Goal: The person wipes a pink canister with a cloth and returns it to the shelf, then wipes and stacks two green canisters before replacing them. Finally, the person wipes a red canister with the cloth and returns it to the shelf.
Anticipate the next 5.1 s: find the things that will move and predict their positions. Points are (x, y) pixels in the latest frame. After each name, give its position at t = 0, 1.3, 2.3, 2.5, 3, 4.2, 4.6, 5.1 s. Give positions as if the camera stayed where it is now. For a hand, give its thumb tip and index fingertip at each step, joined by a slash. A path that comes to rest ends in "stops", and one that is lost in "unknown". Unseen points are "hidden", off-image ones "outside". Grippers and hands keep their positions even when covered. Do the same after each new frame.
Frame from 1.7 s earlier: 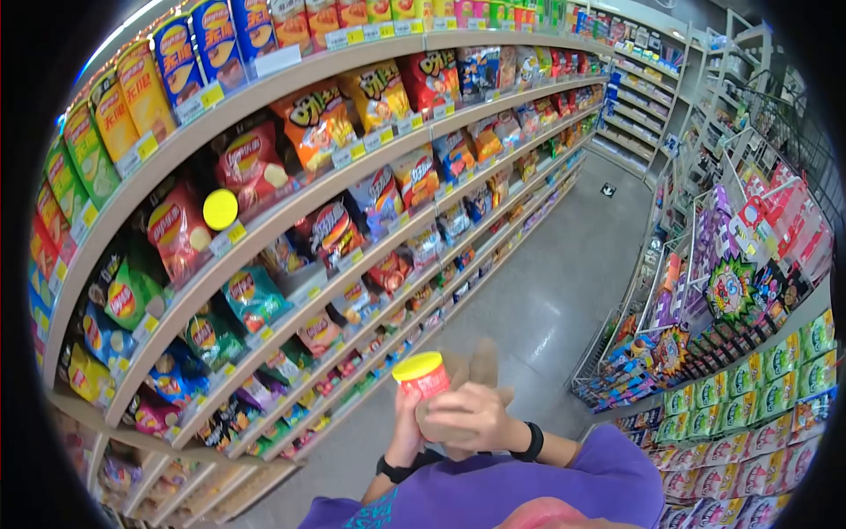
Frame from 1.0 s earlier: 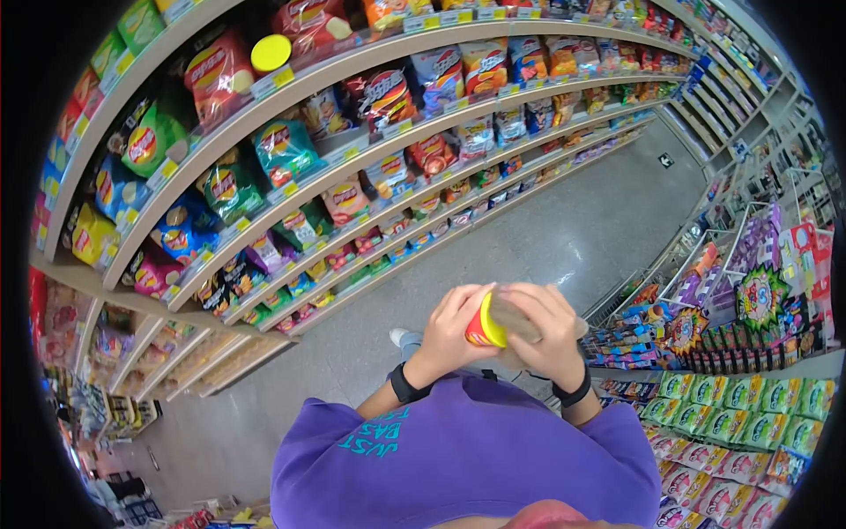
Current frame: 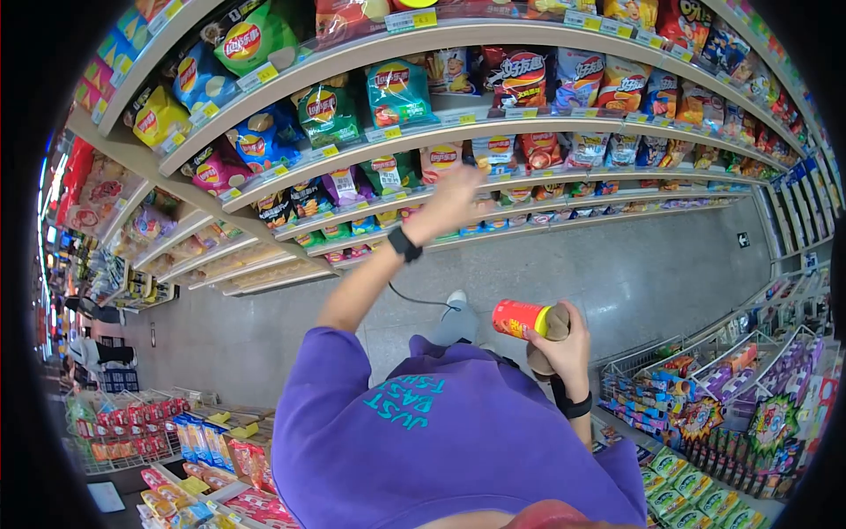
red chip canister with yellow lid: (521, 320) (519, 261) (517, 267) (515, 269) (515, 272) (587, 324) (578, 338) (592, 314)
brown cloth: (550, 337) (542, 277) (540, 285) (541, 285) (541, 288) (572, 354) (561, 377) (592, 366)
left hand: (490, 210)/(486, 183) (459, 73)/(414, 65) (449, 75)/(413, 74) (447, 77)/(414, 67) (445, 83)/(417, 82) (569, 344)/(609, 333) (559, 352)/(605, 350) (580, 337)/(612, 312)
right hand: (531, 333)/(560, 305) (524, 273)/(556, 257) (522, 280)/(554, 262) (521, 281)/(554, 262) (519, 285)/(551, 267) (599, 328)/(614, 343) (585, 354)/(600, 355) (602, 343)/(616, 337)

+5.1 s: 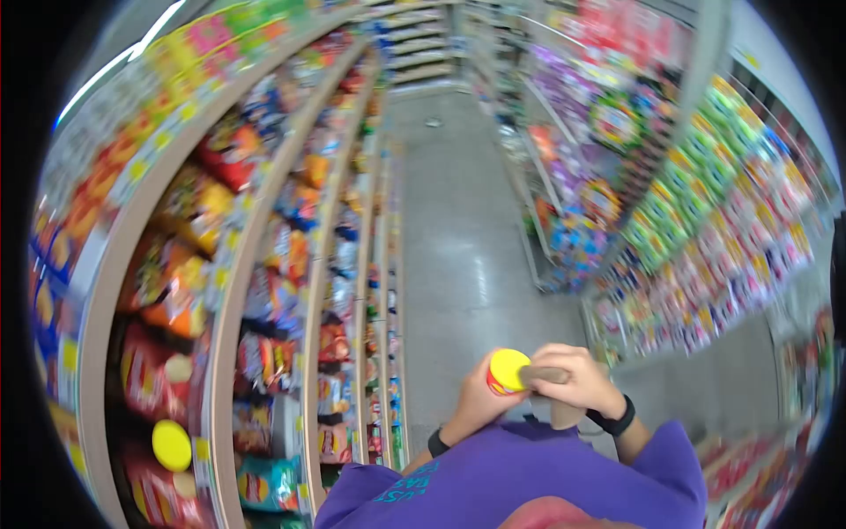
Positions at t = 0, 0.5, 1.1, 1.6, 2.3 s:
red chip canister with yellow lid: (506, 374) (477, 355) (593, 288) (492, 172) (414, 100)
brown cloth: (555, 390) (543, 390) (595, 350) (541, 236) (453, 150)
left hand: (526, 388)/(507, 352) (456, 344)/(468, 321) (604, 301)/(570, 259) (508, 177)/(479, 166) (415, 100)/(393, 88)
right hand: (537, 380)/(533, 364) (536, 394)/(523, 371) (577, 294)/(559, 291) (537, 222)/(523, 208) (447, 126)/(430, 135)

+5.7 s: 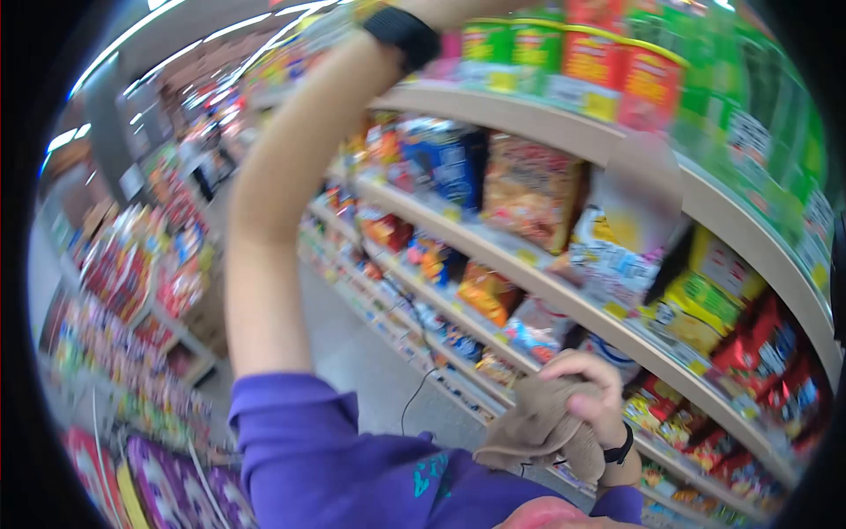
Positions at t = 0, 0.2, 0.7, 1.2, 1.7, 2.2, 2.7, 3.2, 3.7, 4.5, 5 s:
red chip canister with yellow lid: (295, 132) (295, 132) (295, 132) (295, 132) (295, 132) (295, 132) (295, 132) (295, 132) (295, 131) (263, 206) (255, 219)
brown cloth: (545, 426) (479, 384) (347, 348) (268, 339) (257, 292) (272, 234) (292, 221) (286, 210) (285, 218) (263, 199) (260, 207)
left hand: (608, 23)/outside (517, 265)/(522, 225) (348, 340)/(345, 321) (268, 329)/(265, 332) (251, 285)/(250, 293) (265, 226)/(267, 230) (296, 200)/(296, 205) (294, 141)/(281, 133) (303, 135)/(292, 127) (269, 213)/(263, 198) (262, 223)/(254, 211)
right hand: (557, 392)/(536, 364) (503, 339)/(493, 326) (351, 325)/(353, 317) (269, 328)/(266, 331) (259, 276)/(248, 292) (268, 238)/(262, 239) (295, 223)/(298, 215) (291, 201)/(291, 202) (290, 205)/(292, 206) (262, 204)/(260, 196) (258, 212)/(256, 206)

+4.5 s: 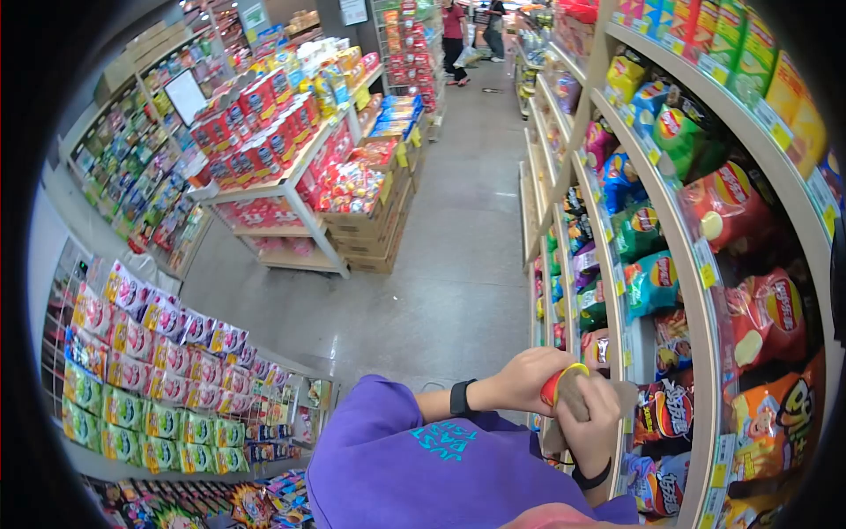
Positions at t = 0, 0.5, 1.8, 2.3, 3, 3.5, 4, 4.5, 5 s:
red chip canister with yellow lid: (562, 387) (526, 396) (523, 395) (519, 395) (523, 392) (530, 384) (511, 366) (510, 370) (533, 342)
brown cloth: (576, 399) (556, 395) (542, 412) (543, 401) (550, 403) (556, 413) (529, 409) (553, 361) (574, 348)
left hand: (560, 409)/(578, 366) (530, 415)/(537, 370) (525, 425)/(533, 376) (527, 416)/(532, 371) (532, 416)/(533, 368) (534, 406)/(535, 361) (517, 348)/(524, 333) (497, 321)/(532, 340) (529, 308)/(553, 320)
right hand: (565, 402)/(579, 381) (544, 402)/(551, 382) (529, 419)/(534, 397) (531, 404)/(537, 384) (536, 406)/(541, 385) (547, 407)/(552, 387) (517, 415)/(526, 397) (533, 372)/(541, 352) (561, 343)/(580, 329)

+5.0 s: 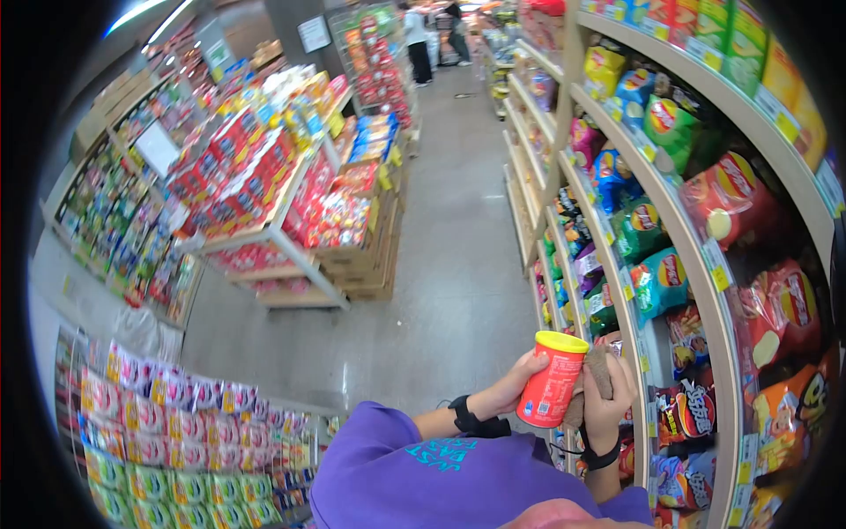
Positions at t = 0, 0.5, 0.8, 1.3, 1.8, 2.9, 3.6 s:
red chip canister with yellow lid: (551, 380) (612, 368) (620, 415) outside hidden hidden hidden
brown cloth: (594, 380) (591, 438) (581, 490) outside outside hidden hidden
left hand: (543, 348)/(568, 351) (601, 374)/(619, 341) (598, 427)/(640, 382) outside unknown
right hand: (580, 376)/(598, 360) (622, 417)/(634, 406) (609, 484)/(625, 465) outside unknown

